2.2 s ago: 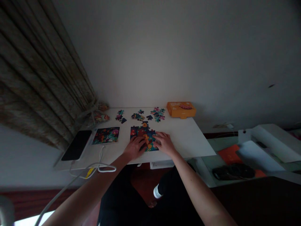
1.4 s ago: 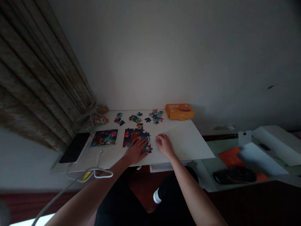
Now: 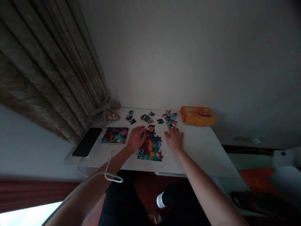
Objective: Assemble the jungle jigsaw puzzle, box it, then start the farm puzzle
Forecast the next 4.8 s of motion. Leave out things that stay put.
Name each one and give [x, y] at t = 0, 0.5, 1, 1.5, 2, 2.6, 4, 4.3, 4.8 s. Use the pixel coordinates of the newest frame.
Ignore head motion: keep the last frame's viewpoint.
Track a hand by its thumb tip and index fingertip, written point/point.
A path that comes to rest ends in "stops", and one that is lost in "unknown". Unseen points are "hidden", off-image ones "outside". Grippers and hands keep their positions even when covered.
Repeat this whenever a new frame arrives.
dark blue puzzle piece: hidden hidden hidden hidden hidden [149, 120] [163, 133] [169, 129] [152, 124]
yellow-green puzzle piece: [150, 121] [150, 121] [150, 121] [150, 121] [157, 121] stops
teal and navy leafy puzzle piece: [131, 112] [131, 112] [130, 112] [127, 109] stops
left hand: [144, 133]/[147, 130] [149, 123]/[149, 120] [147, 123]/[148, 119] [146, 123]/[146, 119] [152, 123]/[151, 118] [150, 123]/[146, 120] [157, 134]/[159, 130] [148, 150]/[151, 141] [149, 150]/[152, 142]
right hand: [166, 132]/[169, 128] [166, 132]/[169, 128] [166, 132]/[169, 127] [167, 132]/[170, 127] [167, 132]/[170, 127] [167, 132]/[170, 127] [166, 134]/[165, 134] [170, 132]/[171, 126] [152, 127]/[153, 122]

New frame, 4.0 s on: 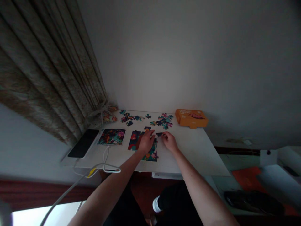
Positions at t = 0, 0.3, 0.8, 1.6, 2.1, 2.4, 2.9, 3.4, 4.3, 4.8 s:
dark blue puzzle piece: [159, 134] [164, 131] [148, 126] [143, 129] stops
dark puzzle piece with orange marks: hidden hidden hidden hidden hidden hidden hidden hidden [129, 119] [145, 124]
left hand: [153, 135]/[155, 131] [144, 151]/[146, 143] [145, 151]/[148, 143] [144, 151]/[147, 143] [144, 150]/[146, 142] [145, 142]/[145, 134] [149, 137]/[148, 129] [144, 134]/[146, 129] [132, 119]/[130, 118] [143, 125]/[145, 125]
right hand: [162, 136]/[160, 135] [165, 134]/[166, 127] [148, 129]/[149, 124] [143, 131]/[144, 127] [160, 135]/[159, 132] [155, 138]/[156, 133] [154, 140]/[154, 134] [155, 139]/[155, 134] [157, 136]/[157, 133] [159, 134]/[158, 133]

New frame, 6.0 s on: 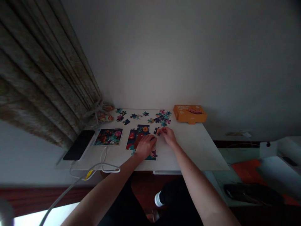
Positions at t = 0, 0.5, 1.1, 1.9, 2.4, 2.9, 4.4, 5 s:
left hand: [154, 142]/[157, 140] [145, 155]/[147, 143] [146, 154]/[148, 144] [145, 153]/[148, 144] [146, 153]/[148, 144] [146, 152]/[147, 143] [123, 119]/[119, 118] [122, 121]/[119, 117]
right hand: [158, 129]/[160, 131] [160, 128]/[161, 130] [155, 129]/[157, 130] [152, 132]/[154, 130] [151, 134]/[150, 132] [153, 141]/[151, 135] [154, 137]/[154, 134] [154, 137]/[154, 134]

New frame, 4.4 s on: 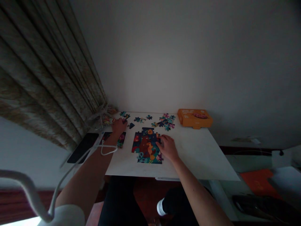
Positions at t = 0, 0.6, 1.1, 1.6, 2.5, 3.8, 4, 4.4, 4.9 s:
light teal puzzle piece: hidden hidden hidden hidden hidden [171, 119] [174, 120] [177, 138] [181, 146]
teal and navy leafy puzzle piece: [123, 114] [123, 114] [123, 114] [131, 117] [135, 118] stops
left hand: [127, 122]/[122, 120] [126, 124]/[123, 120] [129, 120]/[127, 119] [132, 118]/[131, 118] [146, 150]/[147, 141] [146, 148]/[147, 142] [145, 147]/[147, 142] [146, 147]/[148, 142] [147, 149]/[150, 147]
right hand: [157, 141]/[158, 138] [157, 141]/[158, 138] [156, 143]/[157, 138] [155, 143]/[157, 138] [159, 139]/[159, 136] [169, 121]/[172, 116] [171, 120]/[172, 118] [175, 139]/[177, 140] [180, 146]/[179, 145]

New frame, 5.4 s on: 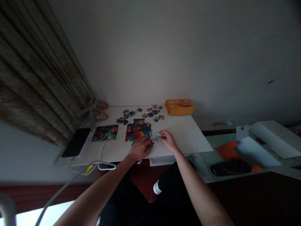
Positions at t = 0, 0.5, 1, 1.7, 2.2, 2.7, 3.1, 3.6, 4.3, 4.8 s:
magenta and purple puzzle piece: [119, 121] [119, 121] [119, 121] [119, 121] [119, 121] [119, 121] [119, 121] [119, 121] [119, 121] [114, 117]
left hand: [150, 147]/[152, 141] [150, 147]/[152, 141] [152, 148]/[155, 140] [152, 148]/[154, 140] [150, 145]/[151, 139] [150, 145]/[151, 139] [150, 145]/[151, 139] [124, 122]/[124, 118] [121, 123]/[120, 120] [116, 117]/[111, 115]
right hand: [157, 137]/[159, 133] [156, 136]/[155, 133] [156, 136]/[154, 134] [155, 136]/[154, 134] [162, 120]/[161, 114] [162, 120]/[163, 119] [158, 122]/[158, 119] stops

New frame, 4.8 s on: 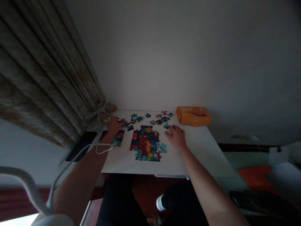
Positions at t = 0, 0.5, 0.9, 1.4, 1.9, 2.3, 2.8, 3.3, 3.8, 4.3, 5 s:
pink and navy puzzle piece: hidden hidden hidden hidden hidden [166, 130] [175, 127] stops
left hand: [123, 122]/[119, 119] [124, 123]/[122, 122] [126, 126]/[124, 125] [125, 125]/[124, 121] [145, 128]/[143, 126] [161, 132]/[161, 130] [164, 129]/[165, 126] [167, 127]/[167, 125] [165, 130]/[164, 126] [166, 136]/[167, 132] [157, 156]/[159, 148]
right hand: [166, 131]/[168, 128] [167, 131]/[169, 127] [167, 131]/[169, 127] [167, 131]/[169, 127] [170, 130]/[170, 128] [164, 135]/[166, 127] [174, 129]/[175, 124] [175, 130]/[174, 125] [172, 129]/[171, 126] [172, 128]/[170, 130] [172, 128]/[172, 130]

